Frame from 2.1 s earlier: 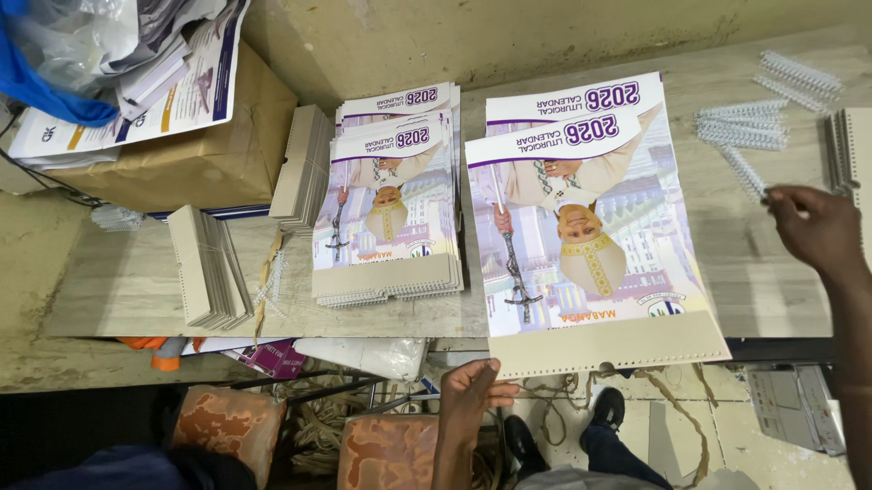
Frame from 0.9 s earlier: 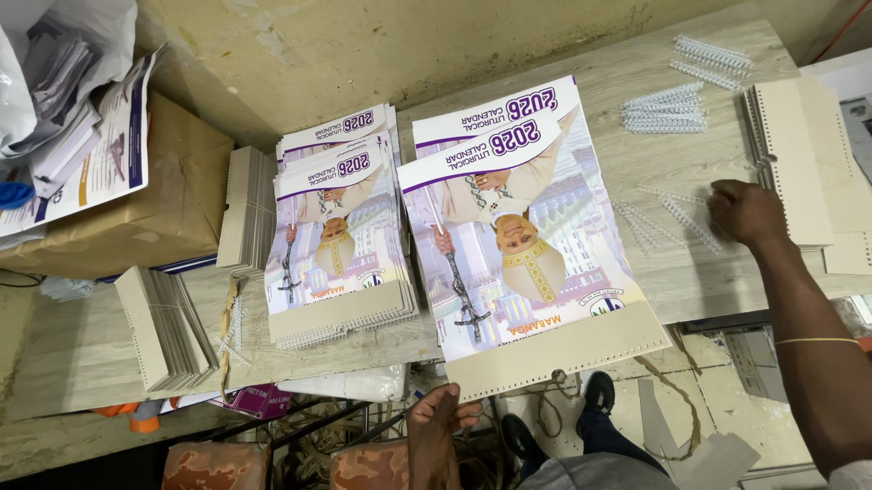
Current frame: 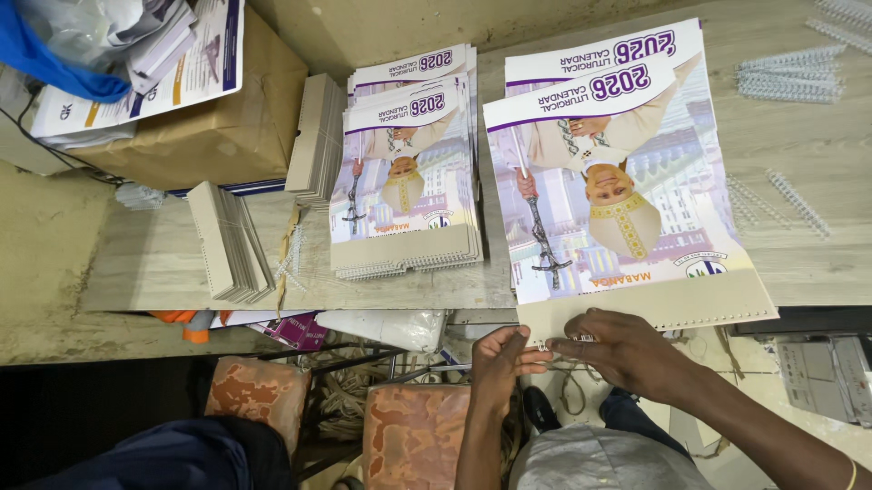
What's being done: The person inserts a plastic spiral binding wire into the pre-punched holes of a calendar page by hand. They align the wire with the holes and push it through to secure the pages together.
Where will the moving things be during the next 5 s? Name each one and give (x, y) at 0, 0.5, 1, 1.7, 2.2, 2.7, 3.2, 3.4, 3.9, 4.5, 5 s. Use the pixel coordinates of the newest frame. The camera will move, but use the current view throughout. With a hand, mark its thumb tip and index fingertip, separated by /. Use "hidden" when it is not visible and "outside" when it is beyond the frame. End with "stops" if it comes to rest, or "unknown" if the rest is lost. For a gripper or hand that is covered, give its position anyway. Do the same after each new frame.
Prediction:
2026 calendar with cardboard header: (620, 204) (617, 201) (617, 203) (617, 197) (610, 202) (603, 211) (600, 209) (599, 205) (605, 203) (594, 204) (598, 204)
white spiral binding wire: (565, 340) (562, 342) (563, 339) (582, 328) (581, 332) (562, 332) (551, 335) (553, 334) (558, 334) (542, 329) (541, 329)
white spiral binding wire: (758, 204) (758, 204) (758, 204) (758, 204) (758, 204) (757, 200) (757, 194) (674, 317) (670, 325) stops
left hand: (529, 337)/(535, 341) (531, 336)/(537, 339) (540, 342)/(542, 336) (544, 340)/(551, 343) (548, 334)/(532, 317) (551, 332)/(540, 344) (586, 330)/(573, 340) (621, 321)/(620, 324) (634, 322)/(640, 335) (632, 329)/(635, 339) (641, 329)/(638, 335)
right hand: (587, 355)/(553, 350) (583, 349)/(546, 348) (589, 363)/(553, 345) (589, 333)/(582, 344) (614, 321)/(611, 343) (768, 218)/(766, 217) (780, 202)/(761, 166) (684, 317)/(676, 324) (708, 344)/(665, 331) (672, 328)/(664, 353) (696, 315)/(696, 332)

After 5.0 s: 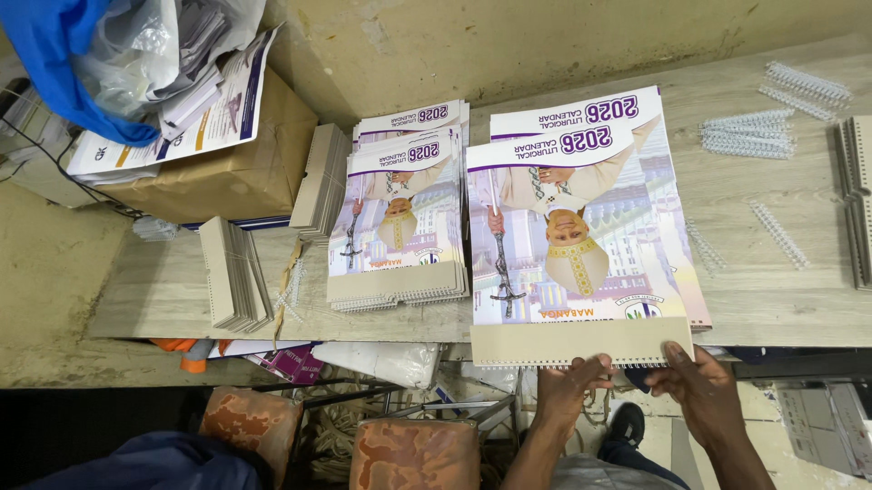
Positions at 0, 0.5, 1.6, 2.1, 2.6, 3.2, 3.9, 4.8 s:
2026 calendar with cardboard header: (575, 248) (494, 256) (394, 231) stops
2026 liturgical calendar: (572, 113) (572, 113) (594, 206) (591, 196) (590, 202) (589, 195) (599, 194) (633, 156)
white spiral binding wire: (520, 365) (428, 354) (355, 313) stops
white spiral binding wire: (638, 362) (529, 367) (424, 304) stops
left hand: (612, 367)/(611, 374) (431, 347)/(417, 355) (575, 343)/(577, 305) (556, 280)/(546, 295) (548, 294)/(549, 301) (570, 310)/(565, 308) (536, 292)/(532, 280) (511, 209)/(493, 190)
right hand: (669, 356)/(670, 372) (550, 359)/(534, 391) (467, 386)/(470, 362) (585, 392)/(565, 385) (653, 309)/(627, 339) (599, 361)/(583, 328) (661, 207)/(651, 193) (750, 213)/(768, 189)

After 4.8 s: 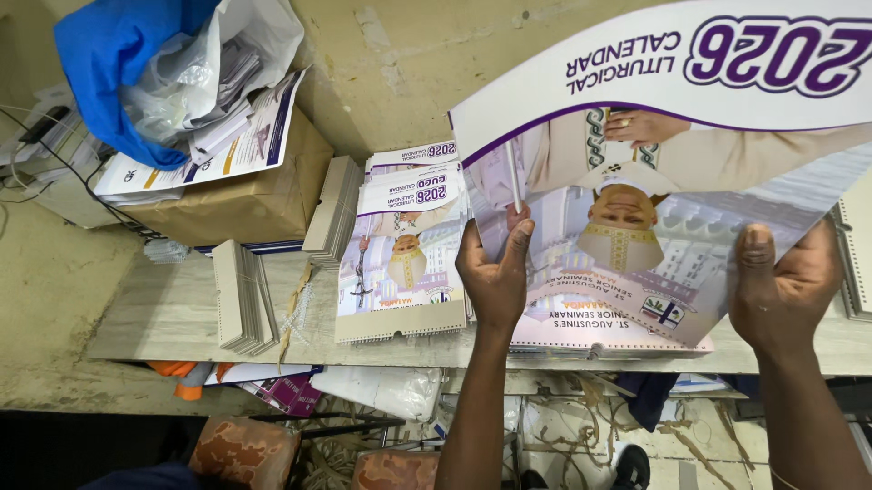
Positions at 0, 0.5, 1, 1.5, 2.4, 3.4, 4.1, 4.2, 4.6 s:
2026 liturgical calendar: (634, 191) (634, 171) (593, 232) (577, 283) (585, 277) (585, 274) (584, 280) stops
punched cardboard strip: hidden hidden outside outside (628, 363) (610, 361) (608, 371) stops
white spiral binding wire: (770, 264) (770, 264) (770, 264) (770, 264) (770, 264) (770, 264) (735, 237) (751, 240) (757, 247)
white spiral binding wire: hidden hidden hidden (705, 276) (705, 276) (705, 276) (705, 276) (705, 276) (741, 288)
left hand: (529, 231)/(511, 214) (529, 269)/(530, 268) (528, 374)/(531, 384) (511, 393)/(514, 403) (508, 381)/(520, 399) (503, 386)/(512, 385) (501, 394)/(507, 404) (500, 393)/(506, 400) (499, 390)/(505, 396)
right hand: (747, 238)/(761, 218) (703, 270)/(696, 268) (709, 299)/(691, 291) (863, 324)/(844, 279) (751, 361)/(734, 354) (731, 358)/(715, 343) (735, 248)/(744, 250) (737, 271)/(746, 279) (761, 316)/(752, 306)

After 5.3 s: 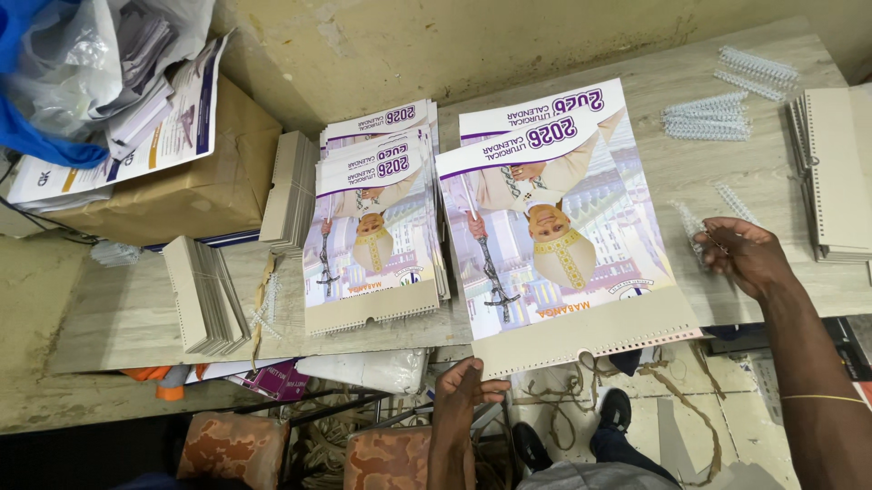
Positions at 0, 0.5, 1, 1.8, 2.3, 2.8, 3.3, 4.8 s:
white spiral binding wire: (695, 234) (681, 230) (695, 201) (728, 200) (636, 262) (604, 264) (619, 255) (563, 227)
left hand: (480, 368)/(487, 376) (481, 365)/(490, 363) (480, 362)/(489, 359) (597, 281)/(540, 227) (594, 257)/(584, 245) (573, 259)/(601, 276) (594, 259)/(617, 278) (564, 239)/(571, 231)
right hand: (704, 238)/(701, 231) (696, 223)/(696, 225) (699, 208)/(702, 211) (726, 214)/(723, 202) (689, 288)/(622, 254) (633, 279)/(619, 251) (637, 272)/(630, 257) (698, 204)/(715, 189)

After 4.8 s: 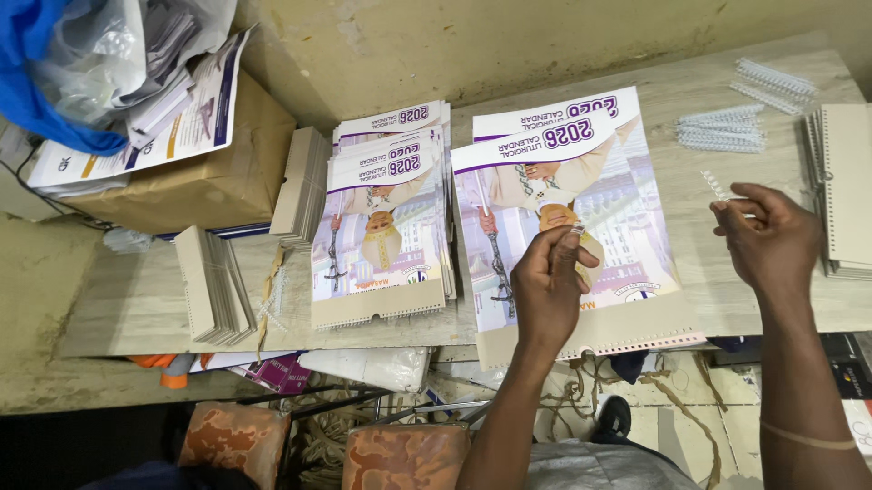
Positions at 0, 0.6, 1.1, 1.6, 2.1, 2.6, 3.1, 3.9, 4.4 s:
punched cardboard strip: (593, 331) (593, 331) (597, 326) (598, 327) (598, 325) (602, 333) (590, 333) (568, 335) (569, 335)
white spiral binding wire: (574, 233) (611, 311) (502, 376) (505, 373) (526, 360) (523, 367) (518, 360) (508, 355) (509, 357)
white spiral binding wire: (715, 186) (730, 283) (730, 283) (730, 283) (730, 283) (730, 283) (730, 283) (612, 344) (614, 356)
left hand: (573, 245)/(581, 237) (574, 341)/(574, 316) (488, 356)/(501, 362) (494, 358)/(502, 359) (511, 370)/(510, 355) (507, 364)/(504, 350) (533, 362)/(546, 369) (574, 352)/(586, 361) (586, 359)/(588, 366)
right hand: (708, 215)/(726, 201) (634, 339)/(611, 315) (541, 385)/(515, 370) (535, 383)/(514, 366) (527, 391)/(533, 410) (565, 359)/(570, 359) (653, 380)/(637, 417) (636, 364)/(611, 348) (617, 376)/(594, 360)

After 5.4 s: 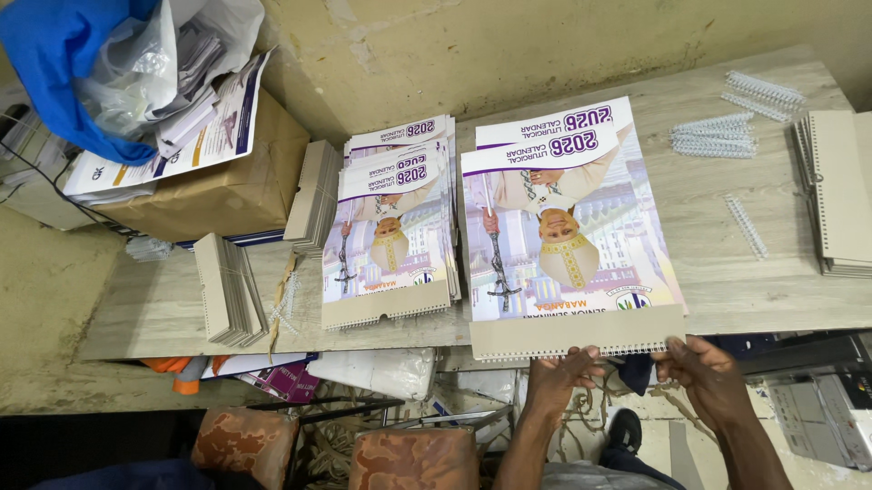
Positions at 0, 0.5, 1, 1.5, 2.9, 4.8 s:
2026 liturgical calendar: (563, 242) (567, 246) (575, 254) (396, 251) (393, 243) (393, 243)
2026 liturgical calendar: (550, 124) (550, 124) (550, 124) (550, 124) (573, 217) (586, 250)
punched cardboard strip: (578, 333) (581, 335) (595, 346) (396, 314) (393, 302) (393, 302)
punched cardboard strip: (839, 185) (839, 185) (839, 185) (839, 185) (839, 185) (733, 170)
white spiral binding wire: (522, 355) (527, 356) (538, 366) (357, 334) (356, 323) (356, 323)
white spiral binding wire: (634, 348) (637, 351) (653, 359) (429, 322) (422, 310) (422, 310)
left hand: (598, 358)/(600, 367) (600, 350)/(604, 366) (532, 365)/(536, 370) (342, 335)/(346, 344) (495, 281)/(495, 287) (465, 362)/(475, 368)
right hand: (673, 354)/(666, 356) (659, 355)/(652, 368) (646, 361)/(635, 370) (425, 329)/(422, 349) (621, 351)/(595, 356) (782, 265)/(836, 300)

